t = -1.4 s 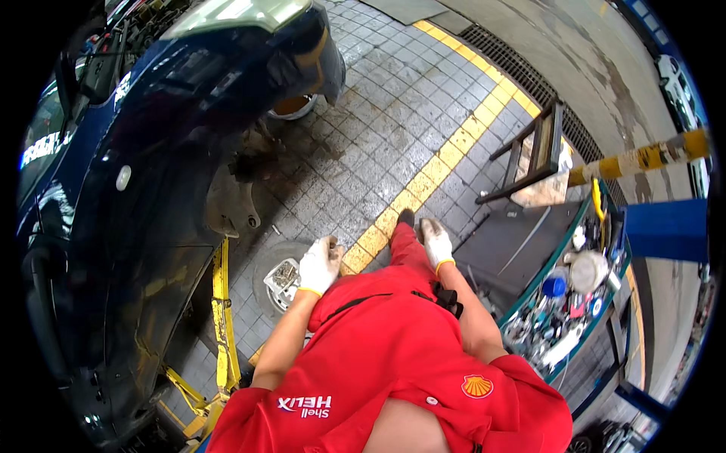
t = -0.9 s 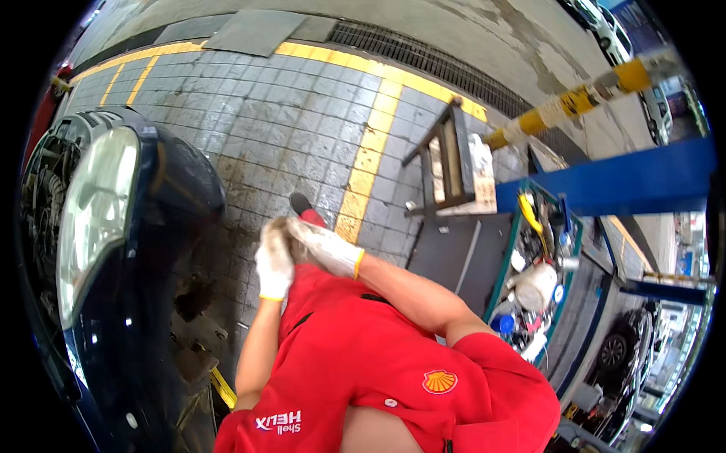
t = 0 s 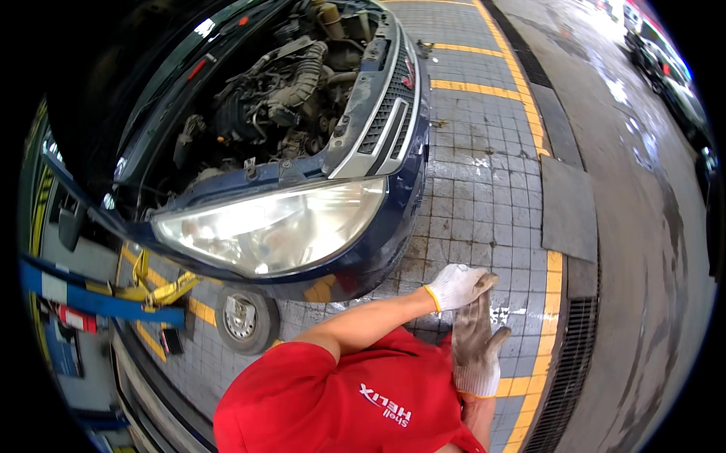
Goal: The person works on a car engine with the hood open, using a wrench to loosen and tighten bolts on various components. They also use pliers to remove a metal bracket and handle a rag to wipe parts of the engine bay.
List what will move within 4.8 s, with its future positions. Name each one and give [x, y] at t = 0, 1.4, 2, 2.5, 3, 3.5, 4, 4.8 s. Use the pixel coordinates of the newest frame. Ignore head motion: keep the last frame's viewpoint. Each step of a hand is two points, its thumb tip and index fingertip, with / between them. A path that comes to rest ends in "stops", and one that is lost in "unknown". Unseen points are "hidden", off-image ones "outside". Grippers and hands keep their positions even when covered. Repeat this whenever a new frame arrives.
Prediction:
left hand: [491, 282]/[480, 280] [383, 112]/[380, 119] [375, 111]/[373, 114] [373, 115]/[371, 116] [379, 107]/[377, 111] [471, 93]/[466, 98] [470, 115]/[459, 124] [528, 112]/[526, 120]
right hand: [511, 327]/[486, 299] [523, 224]/[513, 224] [501, 198]/[496, 196] [516, 210]/[512, 209] [541, 223]/[535, 225] [524, 115]/[509, 123] [512, 133]/[505, 131] [521, 119]/[524, 127]

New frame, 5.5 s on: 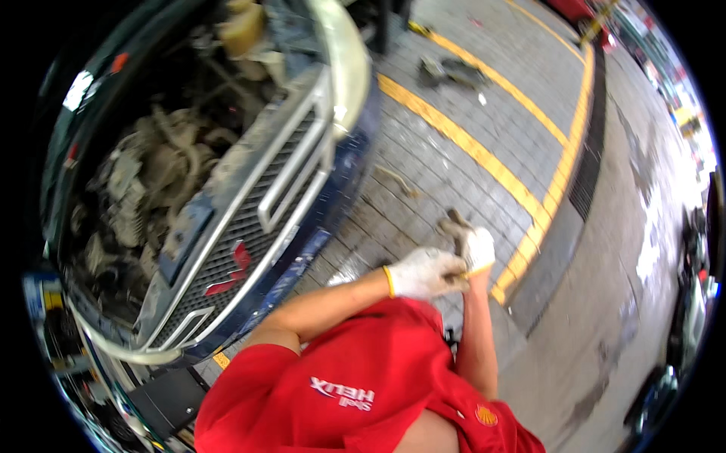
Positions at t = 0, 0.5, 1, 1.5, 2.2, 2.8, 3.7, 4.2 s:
left hand: [465, 285]/[455, 277] [526, 190]/[515, 186] [509, 86]/[503, 87] [413, 25]/[408, 29] [345, 7]/[340, 11] outside outside/[303, 1] outside
right hand: [452, 240]/[449, 224] [530, 133]/[516, 125] [499, 53]/[485, 56] [474, 14]/[462, 21] outside outside outside outside

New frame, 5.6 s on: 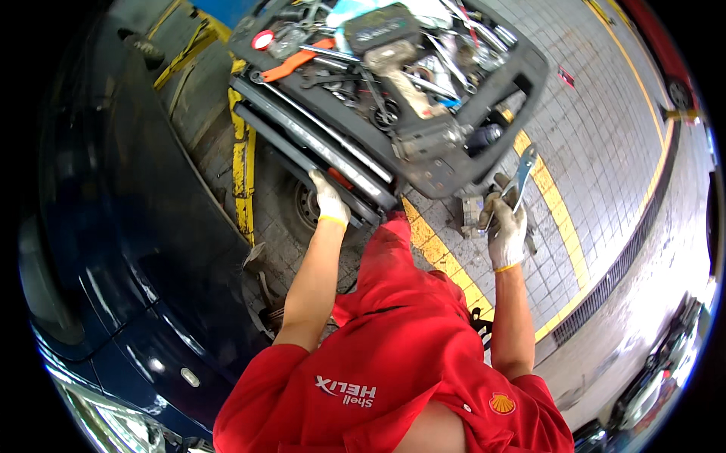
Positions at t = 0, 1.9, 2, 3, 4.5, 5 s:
silver slip-joint pliers: [522, 179] hidden hidden outside outside outside
left hand: [308, 169]/[327, 164] [490, 396]/[491, 390] [487, 399]/[488, 393] outside outside outside/[263, 452]
right hand: [500, 201]/[499, 181] outside outside outside outside [246, 448]/[245, 440]

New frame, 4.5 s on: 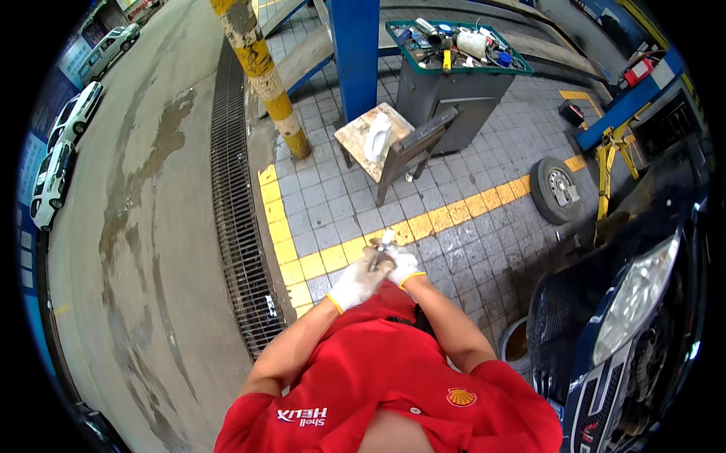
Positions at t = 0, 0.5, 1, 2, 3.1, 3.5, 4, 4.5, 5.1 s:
silver slip-joint pliers: [381, 248] [342, 148] [358, 105] [392, 29] [318, 104] [362, 135] [461, 135] [539, 147] [635, 191]
wooden chair with dark frame: [391, 144] [391, 144] [397, 140] [399, 136] [423, 172] [458, 240] [493, 271] [479, 309] [489, 347]
white plastic jug: [378, 136] [378, 136] [377, 139] [414, 19] [409, 23] stops
left hand: [384, 265]/[383, 259] [350, 151]/[348, 152] [380, 147]/[371, 152] [397, 6]/[400, 14] [337, 89]/[336, 99] [381, 130]/[378, 134] [479, 141]/[475, 145] [547, 155]/[542, 156] [636, 201]/[633, 205]
right hand: [370, 256]/[374, 245] [414, 136]/[427, 149] [412, 153]/[428, 166] [410, 149]/[431, 163] [438, 200]/[447, 222] [449, 279]/[449, 292] [476, 306]/[468, 323] [443, 351]/[431, 366] [447, 378]/[429, 398]

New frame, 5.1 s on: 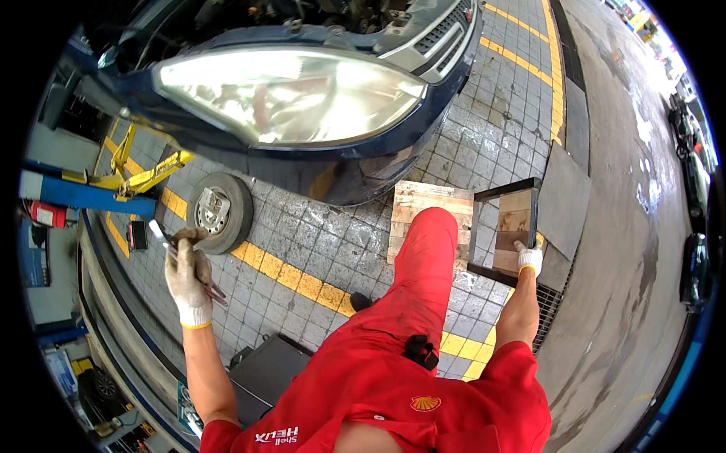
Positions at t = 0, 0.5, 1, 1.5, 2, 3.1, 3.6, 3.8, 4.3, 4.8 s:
silver slip-joint pliers: [176, 255] [261, 12] [262, 33] [307, 5] [314, 2] outside outside [278, 27] [254, 61] hidden
wooden chair with dark frame: [467, 226] [484, 189] [487, 89] [487, 89] [487, 89] [487, 89] [487, 89] [487, 89] hidden hidden
left hand: [183, 237]/[192, 231] [242, 1]/[263, 13] [258, 23]/[282, 41] outside/[327, 5] outside/[318, 4] outside [263, 13]/[250, 24] [232, 31]/[213, 36] [232, 45]/[216, 51] [234, 46]/[218, 48]
right hand: [516, 243]/[537, 238] [523, 236]/[541, 234] [514, 133]/[512, 138] [349, 17]/outside outside/[340, 9] outside outside/[318, 10] [290, 30]/[289, 38] [266, 68]/[272, 71] [251, 64]/[251, 71]

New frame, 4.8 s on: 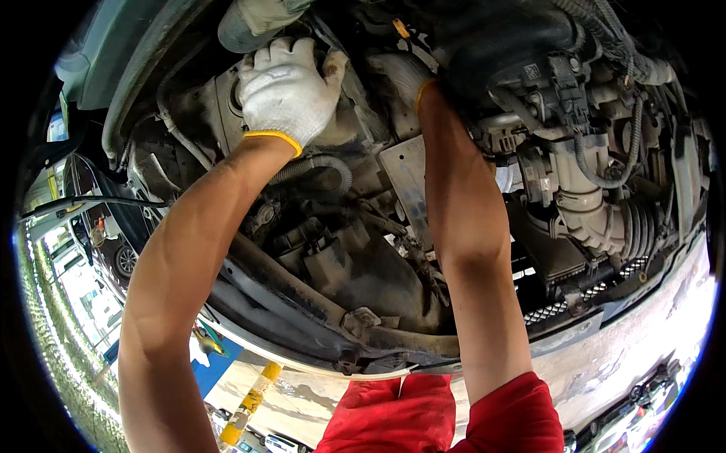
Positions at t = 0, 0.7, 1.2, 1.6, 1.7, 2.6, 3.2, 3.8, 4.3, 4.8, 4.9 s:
silver slip-joint pliers: hidden hidden hidden hidden hidden hidden hidden [377, 50] [388, 50] [374, 27] [370, 30]
left hand: [332, 65]/[303, 42] [330, 60]/[301, 45] [332, 60]/[303, 45] [335, 61]/[304, 50] [330, 64]/[298, 57] [340, 63]/[309, 50] [337, 65]/[306, 50] [339, 62]/[307, 46] [340, 60]/[309, 46] [339, 63]/[309, 52] [337, 65]/[308, 52]
right hand: [370, 58]/[369, 57] [409, 44]/[378, 44] [397, 43]/[369, 46] [400, 45]/[373, 45] [389, 44]/[361, 48] [385, 40]/[369, 38] [369, 43]/[355, 47] [379, 76]/[387, 79] [387, 74]/[380, 77] [389, 43]/[370, 39] [386, 43]/[366, 40]

